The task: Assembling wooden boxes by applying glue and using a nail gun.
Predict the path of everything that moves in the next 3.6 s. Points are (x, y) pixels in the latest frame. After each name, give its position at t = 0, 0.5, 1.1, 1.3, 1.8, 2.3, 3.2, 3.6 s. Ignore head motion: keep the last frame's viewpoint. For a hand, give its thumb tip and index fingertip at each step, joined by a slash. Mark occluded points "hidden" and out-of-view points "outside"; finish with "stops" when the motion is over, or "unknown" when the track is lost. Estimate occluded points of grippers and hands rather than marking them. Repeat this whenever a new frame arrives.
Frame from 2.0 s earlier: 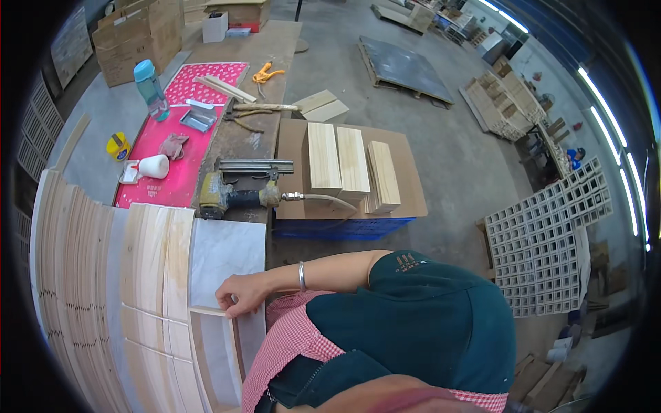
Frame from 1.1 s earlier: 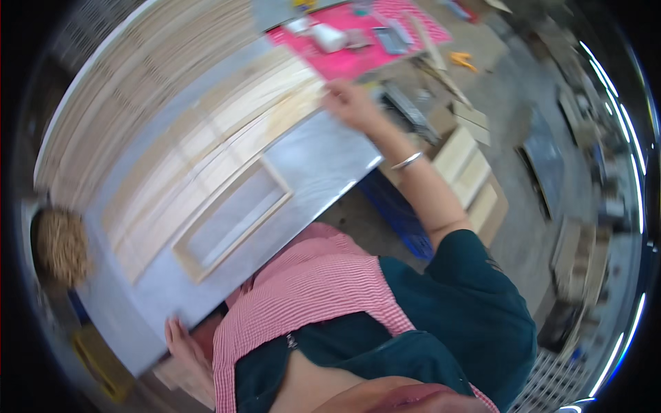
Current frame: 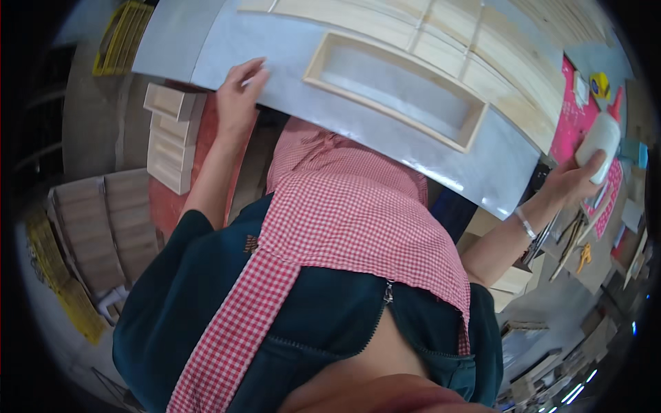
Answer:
rectangular wooden box frame: (398, 90) (391, 69) (398, 64) (398, 67) (403, 83) (395, 78) (399, 84) (402, 84)
white glue bottle with red nozzle: (600, 142) (389, 107) (346, 97) (349, 90) (365, 59) (396, 60) (492, 129) (518, 159)
left hand: (266, 77)/(262, 62) (320, 90)/(315, 73) (322, 87)/(318, 74) (321, 87)/(318, 75) (320, 89)/(318, 77) (320, 89)/(316, 77) (315, 88)/(311, 76) (313, 87)/(308, 75)
right hand: (599, 144)/(600, 145) (411, 113)/(448, 84) (365, 105)/(404, 69) (369, 98)/(406, 63) (378, 67)/(417, 38) (404, 68)/(446, 45) (490, 130)/(527, 127) (514, 157)/(547, 161)

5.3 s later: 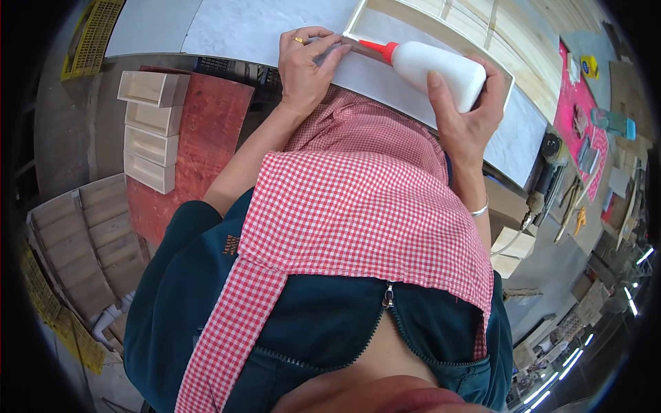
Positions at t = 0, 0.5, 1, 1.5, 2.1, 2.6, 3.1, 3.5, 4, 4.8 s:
rectangular wooden box frame: (432, 43) (430, 48) (431, 56) (436, 55) (435, 59) (435, 59) (435, 59) (435, 59) (435, 59) (414, 71)
white glue bottle with red nozzle: (435, 72) (482, 106) (517, 147) (534, 167) (581, 96) hidden hidden hidden hidden (574, 95)
thin wooden panel: hidden hidden hidden hidden hidden (517, 271) (500, 266) (498, 264) (560, 265) (428, 45)
left hand: (343, 48)/(342, 38) (343, 49)/(340, 39) (340, 49)/(334, 39) (337, 47)/(332, 36) (308, 59)/(309, 45) (266, 13)/(266, 26) (256, 10)/(256, 35) (243, 15)/(246, 41) (244, 38)/(244, 37) (345, 45)/(337, 31)
right hand: (427, 78)/(468, 58) (479, 109)/(512, 100) (518, 150)/(543, 147) (538, 171)/(556, 174) (576, 96)/(583, 113) (552, 228)/(549, 237) (493, 253)/(482, 266) (486, 248)/(479, 259) (535, 249)/(532, 259) unknown

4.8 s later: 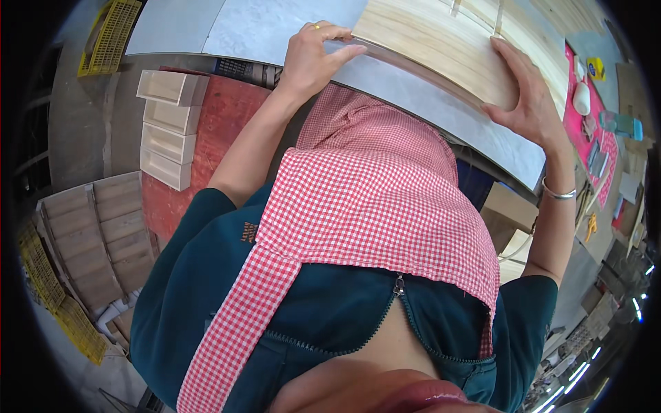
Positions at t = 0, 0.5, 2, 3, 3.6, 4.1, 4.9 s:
pink rag: (589, 127) (589, 127) (589, 127) (587, 127) (591, 118) (601, 144) (589, 133)
left hand: (358, 49)/(350, 36) (356, 46)/(349, 35) (388, 59)/(346, 40) (383, 20)/outside (562, 104)/(585, 91) outside (334, 61)/(342, 41)

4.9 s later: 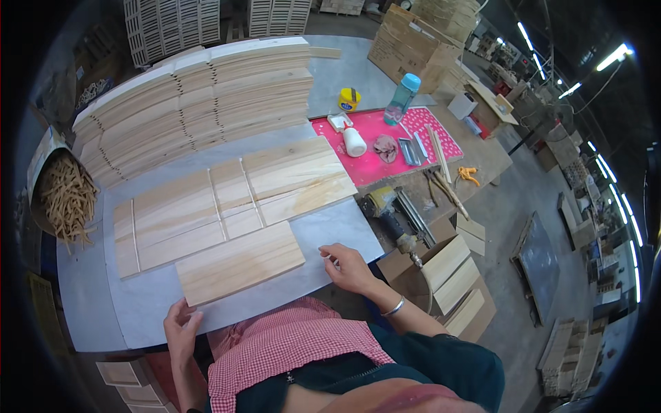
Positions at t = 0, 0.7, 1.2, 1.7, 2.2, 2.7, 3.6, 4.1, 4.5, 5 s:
rectangular wooden box frame: hidden (249, 283) (247, 286) (257, 282) hidden hidden hidden hidden hidden (263, 283)
thin wooden panel: (241, 262) (240, 261) (240, 263) (250, 259) (236, 269) (239, 271) (249, 270) (281, 266) (282, 266) (270, 267)
pneumatic nail gun: (395, 217) (395, 217) (395, 217) (384, 210) (398, 202) (351, 257) (358, 260) (352, 271) (353, 270) (313, 288)
left hand: (196, 318)/(190, 301) (191, 306)/(184, 298) (189, 308)/(183, 303) (234, 295)/(216, 277) (283, 272)/(269, 252) (290, 276)/(277, 257) (224, 304)/(209, 278) (268, 294)/(253, 274) (268, 294)/(253, 274) (250, 304)/(235, 280)
right hand: (326, 262)/(322, 252) (317, 262)/(316, 256) (309, 261)/(309, 260) (383, 220)/(397, 205) (393, 222)/(405, 214) (349, 277)/(360, 271) (356, 281)/(368, 281) (351, 292)/(359, 283) (349, 294)/(358, 287) (316, 308)/(325, 299)

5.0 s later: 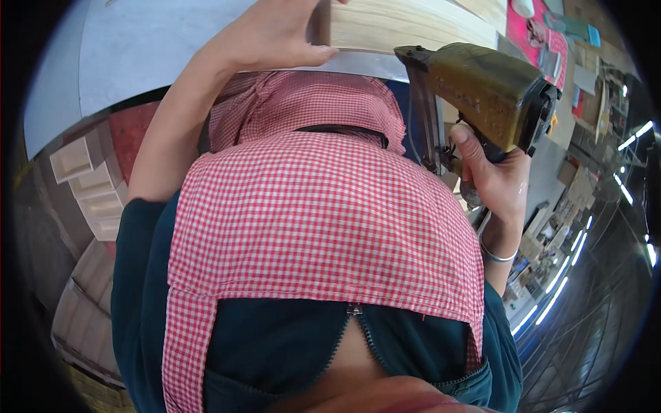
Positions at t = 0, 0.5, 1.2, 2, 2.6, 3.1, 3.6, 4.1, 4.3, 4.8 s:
rectangular wooden box frame: (382, 36) (375, 25) (308, 39) (244, 36) (368, 26) (365, 39) (312, 9) (319, 18) (319, 18) (282, 1)
thin wooden panel: (408, 25) (406, 15) (312, 21) (244, 22) (392, 14) (388, 22) outside outside (341, 2) outside
pneumatic nail gun: (477, 101) (442, 88) (452, 81) (491, 91) (511, 118) (484, 146) (467, 82) (457, 80) stops
left hand: (331, 53)/(328, 9) (331, 57)/(333, 13) (229, 103)/(216, 49) (226, 111)/(170, 70) (354, 43)/(334, 3) outside outside outside outside outside
right hand: (458, 126)/(466, 120) (416, 128)/(434, 103) (428, 119)/(441, 100) (460, 111)/(466, 100) (483, 130)/(489, 123) (465, 160)/(471, 151) (453, 105)/(465, 92) (443, 114)/(457, 92) (444, 109)/(456, 88) (450, 113)/(462, 98)

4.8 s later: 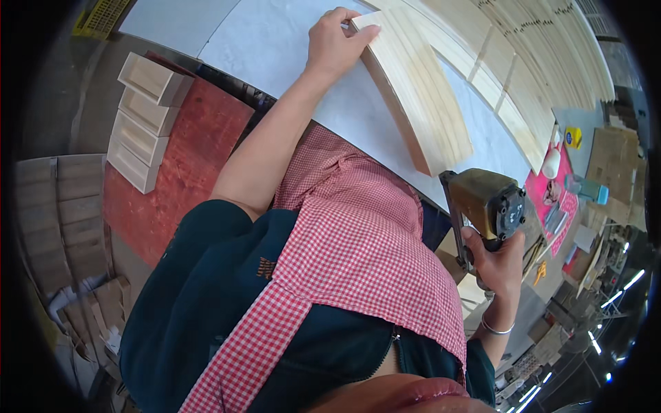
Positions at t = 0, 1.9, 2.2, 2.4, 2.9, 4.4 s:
rectangular wooden box frame: (395, 101) (405, 126) (411, 132) (429, 152) (412, 121) (442, 137)
thin wooden panel: (415, 88) (426, 123) (434, 125) (450, 141) (415, 107) (447, 135)
pneumatic nail gun: (483, 209) (501, 198) (512, 214) (506, 222) (522, 213) (506, 203)
left hand: (375, 32)/(358, 17) (372, 21)/(364, 19) (385, 89)/(378, 59) (438, 166)/(450, 141) (470, 166)/(477, 143) (400, 151)/(428, 100)
right hand: (466, 233)/(478, 226) (483, 219)/(490, 217) (492, 231)/(500, 228) (492, 233)/(500, 231) (508, 220)/(510, 224) (487, 210)/(494, 212)

